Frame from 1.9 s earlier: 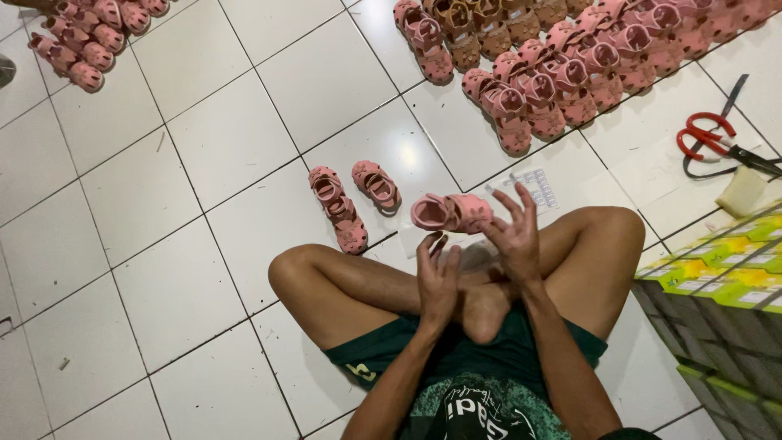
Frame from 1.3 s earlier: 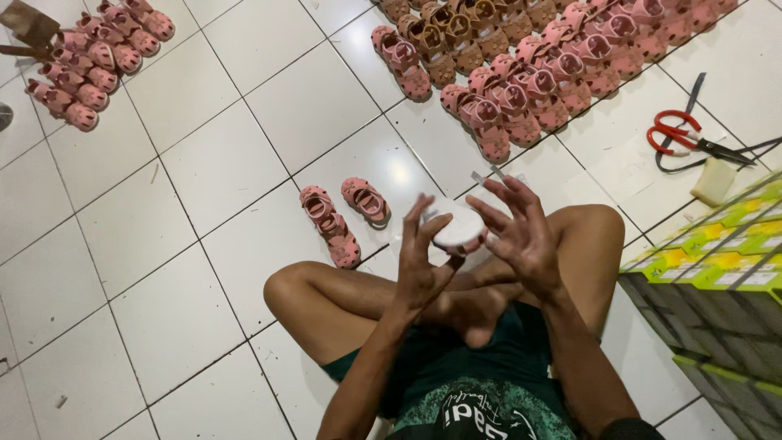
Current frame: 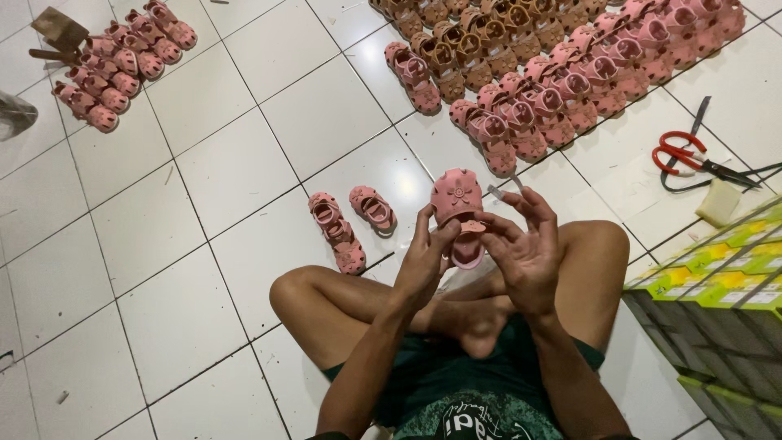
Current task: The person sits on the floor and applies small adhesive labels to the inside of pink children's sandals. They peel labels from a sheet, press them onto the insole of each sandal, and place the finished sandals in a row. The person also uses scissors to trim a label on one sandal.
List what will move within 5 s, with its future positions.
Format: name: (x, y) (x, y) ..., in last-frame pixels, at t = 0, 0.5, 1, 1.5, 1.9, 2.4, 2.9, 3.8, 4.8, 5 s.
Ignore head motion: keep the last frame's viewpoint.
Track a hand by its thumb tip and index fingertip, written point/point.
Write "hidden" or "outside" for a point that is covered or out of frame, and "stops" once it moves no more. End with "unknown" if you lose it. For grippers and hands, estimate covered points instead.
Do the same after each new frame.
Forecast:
small adhesive label: hidden (479, 227) (472, 219) (473, 210) hidden hidden hidden hidden hidden hidden
left hand: (450, 224)/(442, 204) (456, 240)/(431, 196) (454, 235)/(431, 189) (457, 233)/(432, 184) (455, 226)/(431, 184) (453, 229)/(432, 188) (450, 225)/(436, 190) (456, 233)/(437, 195) (451, 223)/(439, 195) (449, 225)/(437, 196)
right hand: (488, 240)/(526, 189) (495, 231)/(512, 200) (476, 223)/(499, 189) (479, 213)/(501, 181) (477, 215)/(501, 182) (478, 217)/(502, 186) (476, 218)/(502, 189) (474, 223)/(498, 196) stops

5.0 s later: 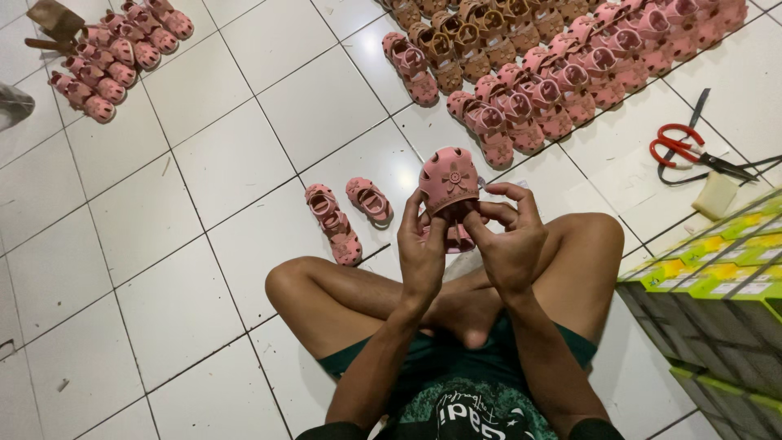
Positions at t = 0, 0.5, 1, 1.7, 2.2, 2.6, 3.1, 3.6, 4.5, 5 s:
pink child's sandal: (450, 194) (435, 186) (436, 197) (428, 186) (431, 155) stops
pink child's sandal: (369, 202) (369, 202) (369, 202) (369, 202) (369, 202) (367, 200) (442, 209) (446, 212) (441, 242) (475, 224)
small adhesive label: (481, 183) (494, 181) (494, 193) (488, 182) (496, 227) (483, 218) (468, 170) (486, 164) (510, 241) (527, 163)
left hand: (442, 214)/(430, 185) (441, 209)/(417, 176) (440, 210)/(434, 186) (413, 194)/(434, 190) (420, 165)/(406, 170) (373, 206)/(359, 205) (437, 239)/(420, 217) (454, 241)/(445, 214) (445, 222)/(399, 205) (464, 241)/(454, 210)
right hand: (466, 210)/(490, 188) (474, 210)/(503, 188) (475, 224)/(503, 203) (475, 215)/(493, 189) (503, 229)/(503, 227) (489, 225)/(489, 219) (449, 207)/(469, 174) (470, 208)/(492, 171) (462, 315)/(519, 240) (500, 193)/(535, 164)

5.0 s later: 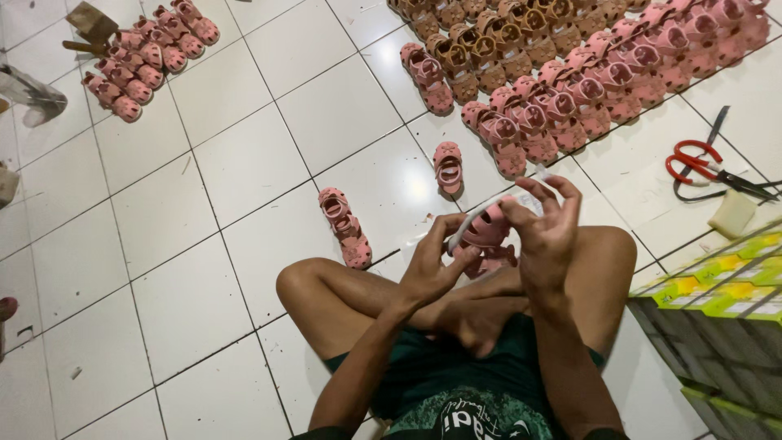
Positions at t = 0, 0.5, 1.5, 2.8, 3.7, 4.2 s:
pink child's sandal: (489, 233) (450, 226) (452, 210) stops
small adhesive label: (541, 176) (496, 191) (468, 227) hidden hidden hidden
left hand: (477, 250)/(467, 219) (467, 245)/(448, 218) (457, 235)/(454, 209) (445, 234)/(444, 200) stops
right hand: (514, 204)/(549, 177) (520, 202)/(506, 195) (474, 229)/(470, 226) (468, 222)/(467, 214) stops

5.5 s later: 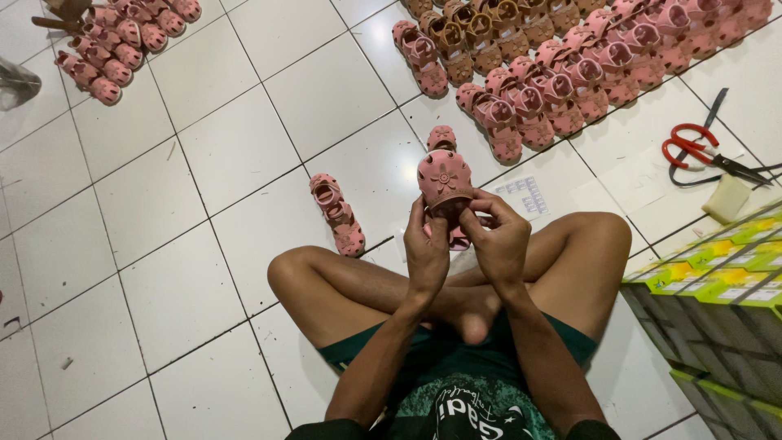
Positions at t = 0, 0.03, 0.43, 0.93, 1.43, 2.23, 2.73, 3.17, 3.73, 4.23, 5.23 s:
pink child's sandal: (442, 141) (442, 141) (442, 141) (442, 141) (442, 141) (442, 141) (442, 141) (442, 141) (441, 134) (433, 65) (554, 10)
pink child's sandal: (446, 196) (446, 196) (447, 195) (446, 196) (454, 199) (447, 219) (464, 210) (459, 180) (455, 170) (431, 159) (431, 159)
left hand: (442, 213)/(438, 191) (442, 214)/(438, 191) (443, 210)/(442, 192) (442, 210)/(440, 193) (447, 220)/(440, 193) (439, 228)/(450, 220) (408, 209)/(422, 213) (415, 219)/(419, 217) (443, 161)/(434, 163) (399, 122)/(388, 111) (478, 123)/(486, 121)
right hand: (465, 210)/(466, 203) (465, 210)/(466, 203) (466, 208)/(467, 205) (467, 209)/(475, 209) (462, 213)/(482, 187) (474, 213)/(468, 206) (492, 214)/(491, 213) (485, 202)/(485, 208) (474, 205)/(473, 208) (520, 189)/(525, 167) (691, 149)/(732, 161)

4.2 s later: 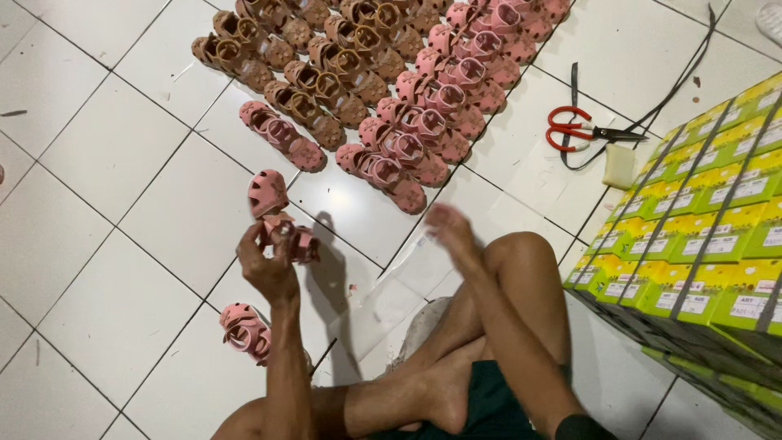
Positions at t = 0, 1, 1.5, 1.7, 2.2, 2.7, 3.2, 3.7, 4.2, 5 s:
pink child's sandal: (272, 210) (380, 208) (337, 306) (319, 330) (325, 358) (333, 351) (313, 311) (308, 291) (293, 278) (292, 272)
pink child's sandal: (305, 248) (305, 248) (305, 248) (305, 248) (305, 248) (305, 248) (305, 248) (305, 248) (305, 248) (342, 284)
red-handled scissors: (590, 131) (588, 138) (472, 313) (458, 343) (419, 344) (420, 342) (445, 336) (504, 189) (503, 176) (502, 177)
left hand: (279, 229)/(262, 223) (358, 230)/(366, 218) (343, 302)/(342, 284) (319, 319)/(322, 303) (336, 343)/(335, 327) (339, 345)/(338, 330) (301, 323)/(303, 312) (289, 298)/(289, 296) (293, 287)/(289, 281) (300, 272)/(299, 270)
right hand: (436, 226)/(431, 201) (566, 129)/(603, 127) (454, 328)/(462, 292) (441, 365)/(451, 331) (400, 374)/(416, 336) (400, 375)/(417, 336) (429, 361)/(434, 332) (488, 194)/(497, 180) (461, 183)/(491, 158) (378, 275)/(371, 243)

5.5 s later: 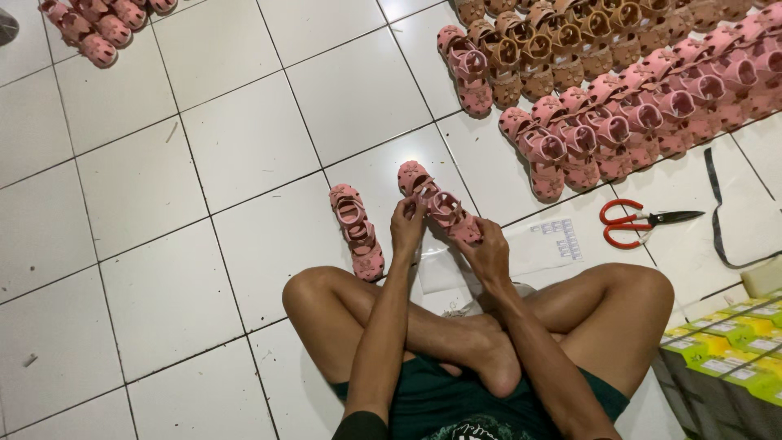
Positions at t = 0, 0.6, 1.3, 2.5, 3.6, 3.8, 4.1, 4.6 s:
pink child's sandal: (419, 186) (423, 129) (423, 60) (433, 64) stops
pink child's sandal: (455, 218) (448, 159) (442, 81) (445, 93) stops
nested pair of pink sandals: (357, 232) (357, 232) (357, 232) (357, 232) (367, 230) (367, 231) (379, 220) (406, 216)
left hand: (425, 197)/(417, 193) (425, 141)/(418, 145) (413, 78)/(404, 60) (430, 146)/(420, 125) (373, 224)/(342, 205) (393, 224)/(357, 201) (388, 215)/(360, 197) (435, 239)/(425, 215)
right hand: (455, 239)/(475, 219) (442, 194)/(465, 173) (442, 128)/(458, 110) (447, 165)/(464, 145) (475, 259)/(480, 247) (473, 262)/(477, 251) (470, 258)/(474, 247) (462, 263)/(466, 251)

